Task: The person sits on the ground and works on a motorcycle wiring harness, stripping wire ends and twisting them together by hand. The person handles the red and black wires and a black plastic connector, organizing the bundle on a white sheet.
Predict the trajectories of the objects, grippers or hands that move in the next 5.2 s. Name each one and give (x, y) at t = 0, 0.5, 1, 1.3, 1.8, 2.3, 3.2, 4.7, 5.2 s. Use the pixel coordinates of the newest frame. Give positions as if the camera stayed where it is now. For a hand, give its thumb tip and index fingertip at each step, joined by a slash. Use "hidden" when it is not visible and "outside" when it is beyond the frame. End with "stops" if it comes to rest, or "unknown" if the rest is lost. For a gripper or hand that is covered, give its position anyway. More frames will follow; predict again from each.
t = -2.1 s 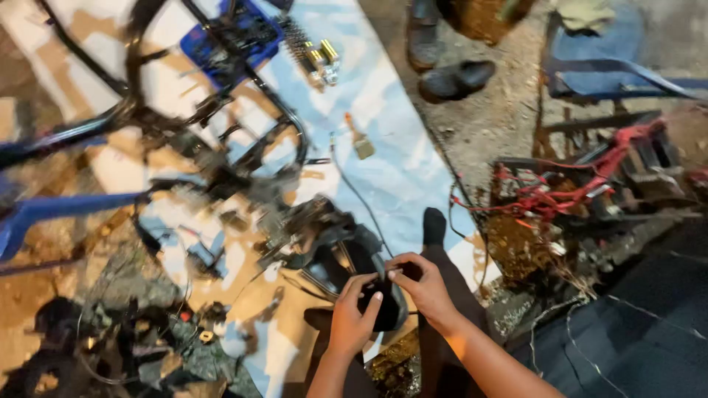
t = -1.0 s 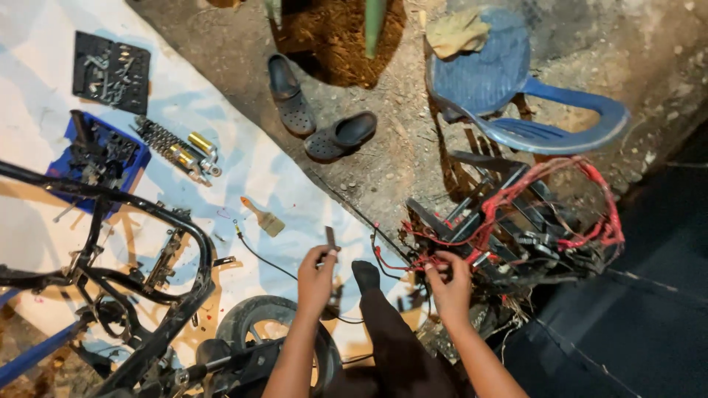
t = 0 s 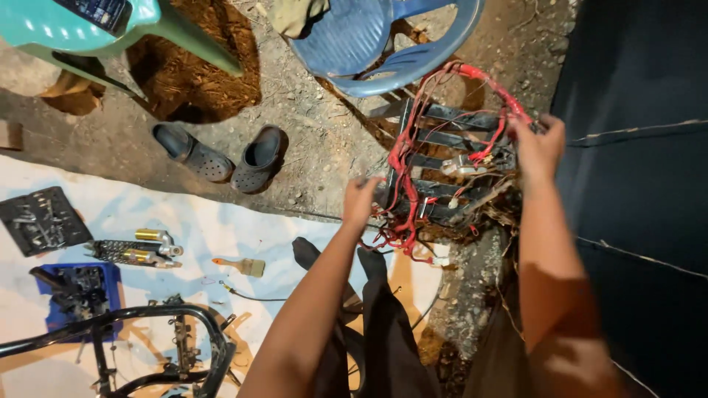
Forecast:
red wiring harness: (448, 83) (469, 111) (448, 146) (344, 199) outside outside outside outside outside
thin metal cutter blade: (370, 212) (414, 186) (390, 257) (321, 334) outside outside outside hidden outside
left hand: (378, 176)/(369, 185) (423, 202)/(405, 195) (399, 254)/(378, 248) (328, 322)/(303, 333) outside outside unknown
right hand: (523, 118)/(549, 111) (503, 158)/(512, 156) (521, 211)/(523, 208) (502, 236)/(504, 228) outside/(35, 302) outside unknown

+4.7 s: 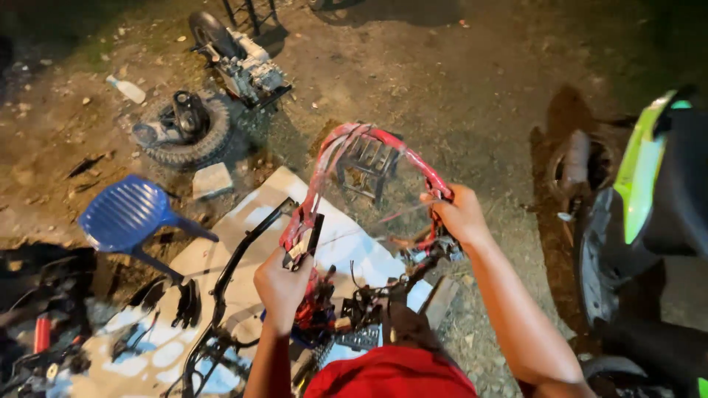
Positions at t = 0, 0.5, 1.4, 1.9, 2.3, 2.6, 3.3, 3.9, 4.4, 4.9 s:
red wiring harness: (356, 130) (273, 120) (172, 161) (182, 218) (268, 270) (284, 288) (279, 316) (278, 305) (287, 306) (292, 299)
thin metal cutter blade: (315, 234) (274, 254) (275, 274) (306, 273) (359, 306) (362, 302) (365, 315) (354, 303) (356, 308) (358, 317)
left hand: (311, 257)/(294, 252) (289, 253)/(278, 253) (284, 263)/(273, 271) (311, 267)/(302, 279) (360, 301)/(359, 308) (361, 299)/(363, 306) (362, 314)/(367, 318) (358, 300)/(363, 309) (360, 297)/(362, 311) (360, 307)/(355, 311)
right hand: (423, 199)/(428, 202) (372, 155)/(371, 151) (276, 108)/(269, 111) (238, 148)/(239, 142) (285, 213)/(284, 210) (287, 236)/(282, 234) (277, 259)/(273, 259) (270, 243)/(265, 241) (277, 255)/(271, 258) (293, 255)/(287, 263)

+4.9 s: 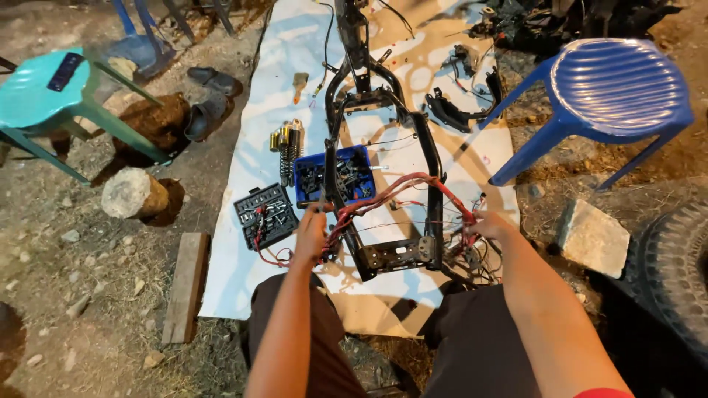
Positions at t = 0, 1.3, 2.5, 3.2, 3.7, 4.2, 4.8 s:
red wiring harness: (412, 179) (400, 207) (407, 205) (416, 203) stops
thin metal cutter blade: (321, 205) hidden hidden (432, 266) (439, 262) (446, 256) (438, 256)
short red tape sleeve piece: hidden hidden (369, 271) (400, 259) (406, 257) (412, 257) (402, 254)
left hand: (325, 215)/(330, 210) (351, 264)/(349, 250) (368, 236)/(366, 232) (377, 212)/(376, 217) (385, 213)/(384, 219) (402, 256)/(400, 244) (390, 252)/(383, 236)
right hand: (465, 232)/(464, 221) (475, 239)/(472, 241) (454, 238)/(450, 238) (431, 253)/(427, 251) (417, 269)/(418, 261) (419, 268)/(436, 258) (424, 260)/(421, 257)

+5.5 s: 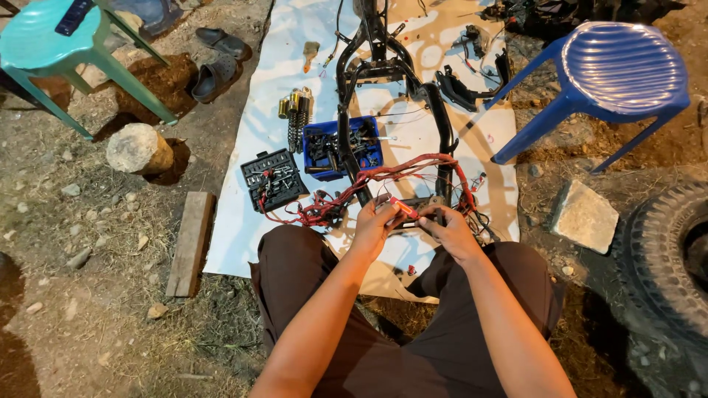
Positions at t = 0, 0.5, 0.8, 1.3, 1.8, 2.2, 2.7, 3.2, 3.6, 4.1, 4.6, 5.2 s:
thin metal cutter blade: (438, 219) (438, 219) (439, 219) (441, 219) (442, 219) (444, 218) (441, 220) (447, 216) (497, 219) (540, 204) (508, 192) hidden
short red tape sleeve piece: (406, 209) (408, 210) (410, 210) (409, 212) (408, 210) (407, 210) (408, 210) (414, 210) (507, 190) (549, 172) (521, 170) hidden
left hand: (394, 206)/(392, 197) (402, 210)/(395, 198) (402, 209)/(402, 204) (395, 204)/(396, 200) (392, 202)/(392, 198) (393, 204)/(392, 201) (390, 206)/(391, 205) (401, 209)/(400, 204) (397, 206)/(396, 200) (386, 202)/(386, 197) (358, 176)/(352, 174) (384, 185)/(378, 176)
right hand: (420, 221)/(421, 217) (419, 220)/(419, 217) (420, 221)/(420, 217) (433, 219)/(424, 213) (427, 220)/(425, 220) (423, 222)/(424, 220) (422, 221)/(426, 216) (428, 216)/(428, 215) (509, 202)/(505, 209) (550, 186)/(545, 189) (524, 175)/(505, 182) (462, 163)/(455, 163)

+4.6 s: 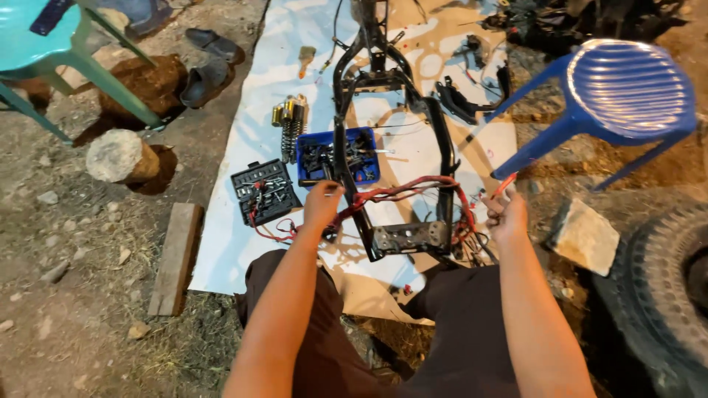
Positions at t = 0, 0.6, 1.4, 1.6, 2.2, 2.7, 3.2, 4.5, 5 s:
red wiring harness: (412, 186) (405, 183) (385, 188) (391, 187) (390, 191) (389, 190) (397, 186) (402, 172) (393, 178)
left hand: (343, 189)/(337, 186) (370, 198)/(364, 189) (365, 197)/(367, 191) (372, 196)/(367, 191) (378, 198)/(380, 193) (381, 191)/(379, 192) (381, 189)/(383, 190) (375, 179)/(363, 164) (330, 223)/(328, 210)
right hand: (508, 189)/(489, 195) (447, 177)/(440, 176) (400, 177)/(398, 172) (413, 175)/(412, 172) (402, 185)/(396, 182) (409, 190)/(398, 184) (428, 184)/(413, 178) (426, 172)/(432, 165) (429, 167)/(434, 159)

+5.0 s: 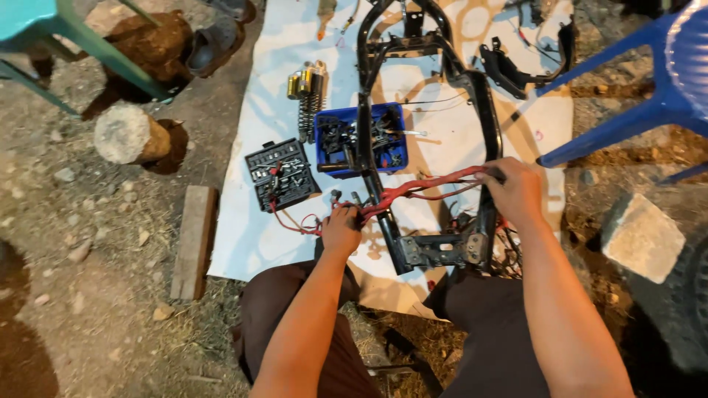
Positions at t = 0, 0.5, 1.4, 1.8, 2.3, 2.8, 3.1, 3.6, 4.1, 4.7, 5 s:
red wiring harness: (431, 182) (435, 147) (446, 148) (439, 155) (453, 156) (454, 169) (453, 156) (456, 149) (458, 154) (464, 155) (464, 159)
thin metal cutter blade: hidden hidden hidden hidden hidden hidden (481, 255) (478, 252) (484, 242) (491, 239) hidden
left hand: (357, 225)/(355, 210) (378, 188)/(371, 185) (397, 179)/(385, 164) (381, 189)/(372, 193) (423, 243)/(412, 227) (417, 224)/(422, 226) (415, 211)/(421, 213) (418, 212)/(423, 212) (437, 237)/(424, 212) (444, 243)/(448, 242) (443, 241)/(444, 242)
right hand: (478, 176)/(485, 167) (513, 153)/(523, 149) (377, 230)/(380, 231) (403, 193)/(403, 201) (411, 180)/(411, 187) (447, 217)/(442, 214) (464, 265)/(459, 246) (456, 249)/(460, 226) (459, 238)/(458, 227) (472, 237)/(465, 231) (469, 238)/(465, 239)

